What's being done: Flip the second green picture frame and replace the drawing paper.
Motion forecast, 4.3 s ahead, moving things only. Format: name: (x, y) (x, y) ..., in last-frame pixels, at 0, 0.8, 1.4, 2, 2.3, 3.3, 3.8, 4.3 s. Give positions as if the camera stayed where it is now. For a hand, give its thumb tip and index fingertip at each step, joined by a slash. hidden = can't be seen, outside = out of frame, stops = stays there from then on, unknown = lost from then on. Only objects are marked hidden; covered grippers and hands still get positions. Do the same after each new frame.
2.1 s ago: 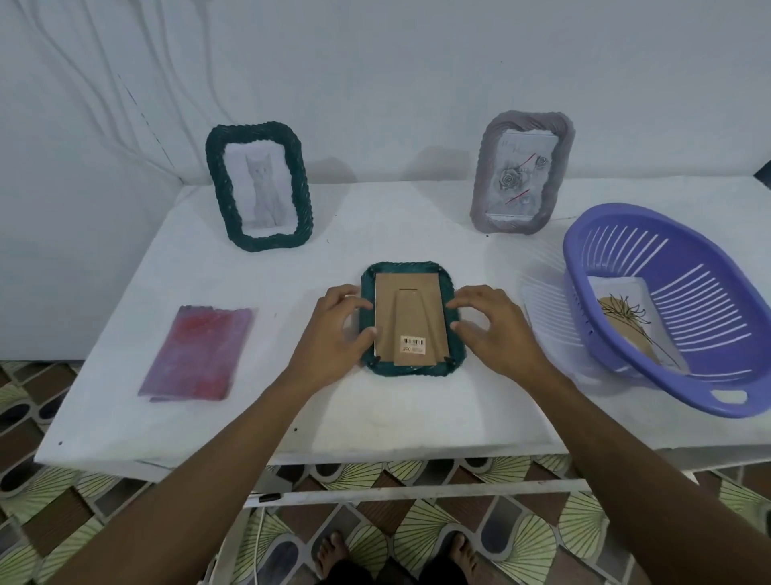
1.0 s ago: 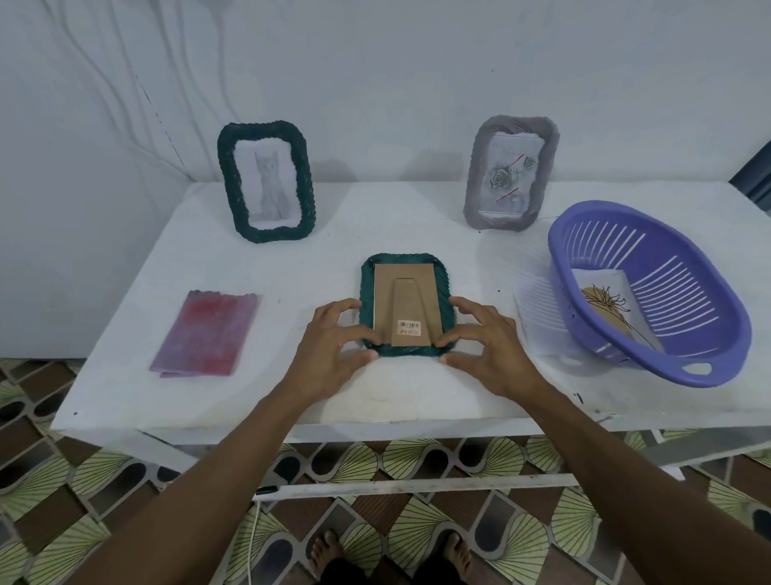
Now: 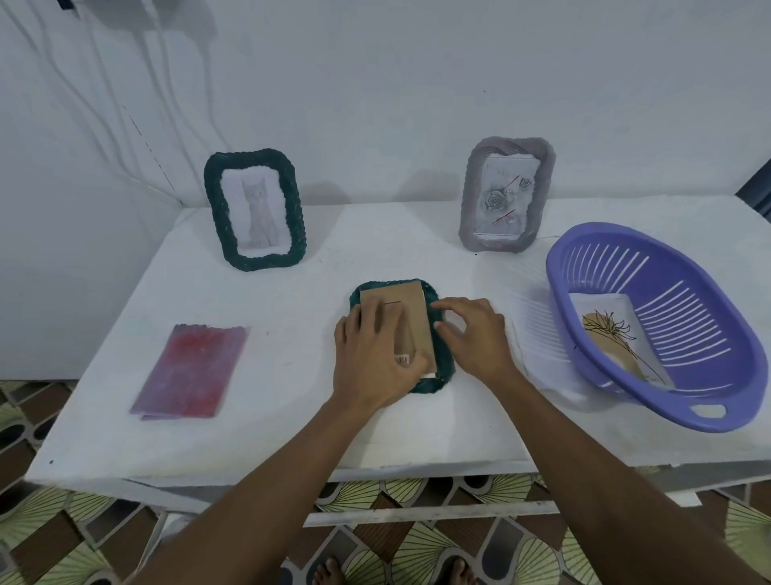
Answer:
brown cardboard frame backing: (399, 323) (390, 312) (303, 335) (300, 345) stops
paper with gray rose drawing: hidden (392, 336) (392, 336) (392, 336) (385, 343) (483, 328) (579, 332) (571, 328)
left hand: (421, 353)/(399, 312) (411, 343)/(386, 301) (321, 356)/(307, 316) (378, 339)/(364, 313) (392, 350)/(371, 312) (446, 318)/(450, 290) (528, 331)/(526, 301) (547, 345)/(528, 307)
right hand: (438, 321)/(431, 307) (435, 322)/(431, 305) (425, 326)/(422, 314) (433, 332)/(431, 308) (437, 337)/(435, 316) (534, 314)/(531, 295) (593, 293)/(585, 280) (558, 313)/(555, 295)

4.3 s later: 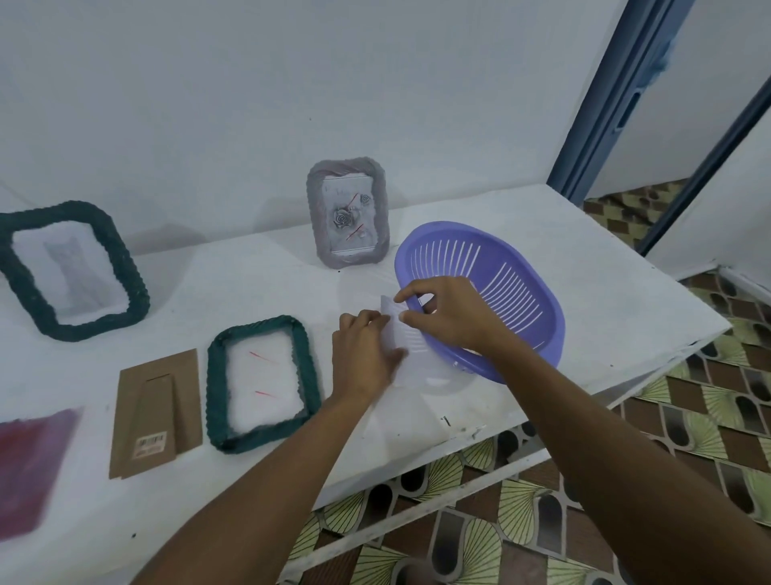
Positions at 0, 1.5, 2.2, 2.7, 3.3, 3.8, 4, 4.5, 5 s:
brown cardboard frame backing: (155, 413) (155, 413) (155, 413) (155, 413) (155, 413) (163, 412) (159, 417) (186, 373) (251, 362)
paper with gray rose drawing: (404, 328) (455, 322) stops
paper with orange flower drawing: hidden (463, 304) (273, 359) (262, 382) stops
left hand: (406, 344)/(386, 313) (408, 291)/(394, 262) (246, 349)/(246, 329) (235, 385)/(232, 356) (233, 389)/(228, 355) (172, 406)/(127, 380) (168, 413)/(125, 391) (187, 372)/(146, 344) (250, 355)/(227, 341)
right hand: (399, 315)/(396, 299) (445, 285)/(446, 267) (292, 330)/(290, 316) (284, 360)/(285, 344) (287, 363)/(287, 339) (290, 357)/(289, 335) (290, 357)/(289, 337) (259, 343)/(252, 325) (271, 339)/(263, 325)

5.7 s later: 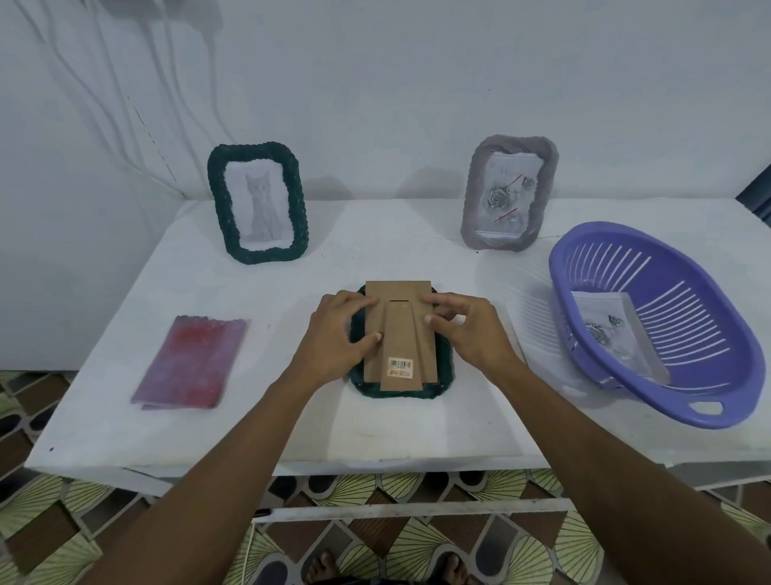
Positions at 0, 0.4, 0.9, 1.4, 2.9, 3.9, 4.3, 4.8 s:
green woven picture frame: (401, 344) (401, 344) (401, 344) (401, 344) (400, 341) (360, 332) (359, 331) (350, 305)
brown cardboard frame backing: (399, 335) (399, 339) (400, 342) (400, 341) (400, 340) (361, 332) (360, 323) hidden
left hand: (377, 332)/(374, 296) (379, 336)/(375, 308) (380, 337)/(375, 315) (376, 336)/(375, 312) (372, 387)/(376, 345) (332, 368)/(336, 336) (424, 355)/(414, 309) (378, 296)/(369, 269)
right hand: (425, 316)/(422, 296) (425, 322)/(418, 308) (426, 325)/(420, 315) (428, 316)/(425, 305) (437, 376)/(430, 346) (389, 366)/(389, 343) (461, 336)/(456, 314) (438, 326)/(432, 304)

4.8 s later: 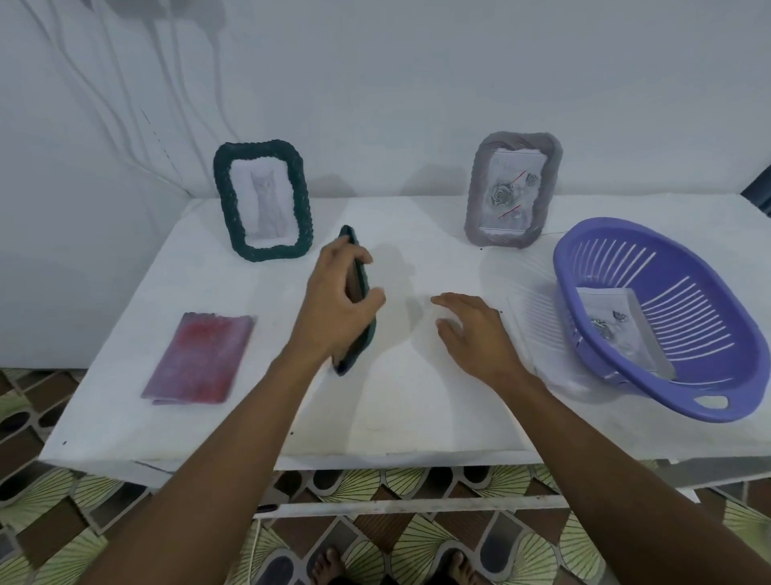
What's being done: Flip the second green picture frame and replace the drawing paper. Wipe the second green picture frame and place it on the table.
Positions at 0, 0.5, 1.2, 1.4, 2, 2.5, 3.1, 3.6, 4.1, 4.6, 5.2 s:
green woven picture frame: (354, 300) (342, 302) (395, 340) (397, 339) (397, 339) (397, 340) (391, 348) stops
paper with orange flower drawing: hidden (344, 302) (395, 336) (397, 335) (397, 335) (403, 345) (395, 350) (395, 336) (398, 352) (393, 343) (399, 344)
pink-purple cloth: (199, 358) (199, 358) (199, 358) (189, 359) (252, 347) (366, 321) (361, 326) (358, 354) (368, 322) (343, 360) (369, 339)
left hand: (382, 291)/(372, 265) (307, 308)/(310, 270) (357, 342)/(353, 312) (285, 330)/(277, 307) (280, 334)/(292, 314) (390, 327)/(394, 318) (378, 333)/(391, 311) (383, 366)/(394, 338) (392, 324)/(396, 310) (365, 376)/(383, 366) (391, 348)/(399, 341)
right hand: (441, 321)/(435, 299) (370, 307)/(371, 281) (426, 336)/(428, 317) (429, 336)/(428, 318) (427, 336)/(426, 319) (426, 335)/(426, 316) (423, 347)/(424, 325) stops

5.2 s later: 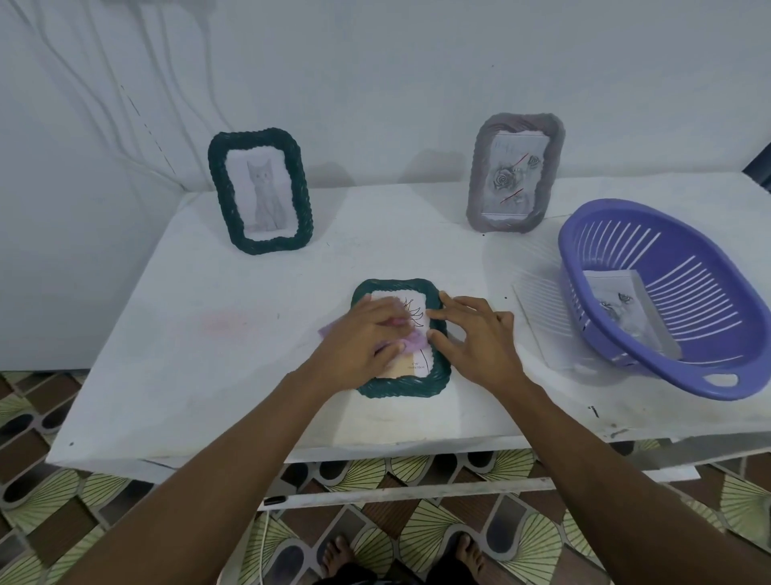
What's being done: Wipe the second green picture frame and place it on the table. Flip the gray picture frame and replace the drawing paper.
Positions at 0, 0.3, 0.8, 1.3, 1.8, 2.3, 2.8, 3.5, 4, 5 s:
green woven picture frame: (400, 338) (401, 338) (402, 335) (401, 336) (401, 338) (395, 338) (395, 312) (393, 192) (389, 178) (390, 180)
paper with orange flower drawing: (406, 333) (404, 342) (405, 332) (401, 333) (401, 336) (395, 335) (395, 310) (393, 194) (389, 180) (390, 181)
pink-purple cloth: (376, 329) (385, 303) (362, 333) (354, 363) (255, 339) (225, 352) stops
left hand: (399, 338)/(406, 330) (411, 304)/(413, 299) (381, 337)/(386, 327) (373, 372)/(385, 358) (263, 338)/(251, 310) (343, 336)/(324, 300) (361, 319)/(355, 276) (372, 216)/(388, 172) (368, 200)/(384, 165) (496, 213)/(499, 184)
right hand: (430, 330)/(429, 312) (432, 328)/(431, 307) (432, 329)/(434, 309) (431, 330)/(433, 309) (433, 330)/(435, 308) (422, 333)/(424, 308) (422, 308)/(421, 273) (427, 202)/(421, 171) (423, 189)/(415, 157) (556, 157)/(543, 137)

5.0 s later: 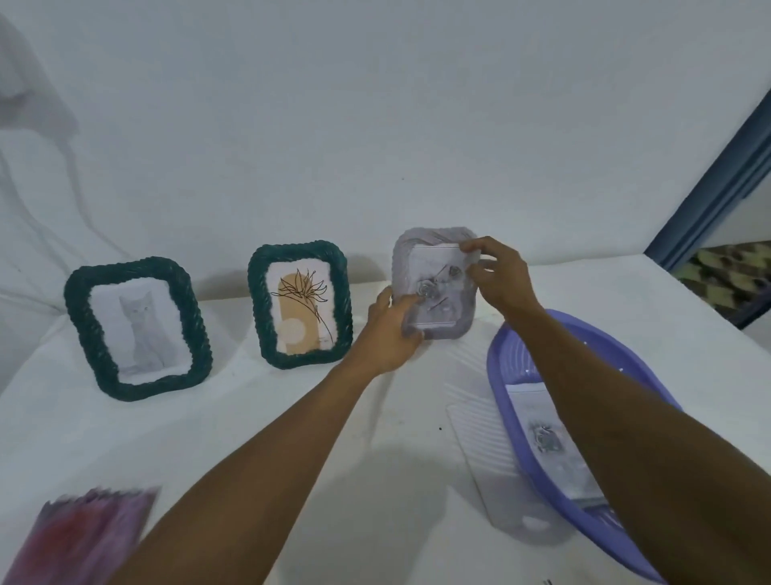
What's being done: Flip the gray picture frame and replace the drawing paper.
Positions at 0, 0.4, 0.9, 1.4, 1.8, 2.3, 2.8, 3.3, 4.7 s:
gray woven picture frame: (435, 283) (421, 309) (348, 410) (303, 432) (317, 498) (328, 521) (334, 509) (338, 500) (328, 507)
left hand: (422, 331)/(423, 298) (387, 341)/(394, 305) (371, 484)/(375, 406) (261, 504)/(250, 452) (267, 574)/(260, 487) outside/(265, 504) (289, 452)/(283, 417) (297, 426)/(282, 387) outside
right hand: (477, 272)/(461, 252) (468, 288)/(452, 260) (350, 371)/(339, 348) (330, 444)/(319, 409) (347, 536)/(337, 487) (372, 522)/(367, 483) (363, 444)/(357, 414) (356, 420)/(356, 391) outside/(367, 574)

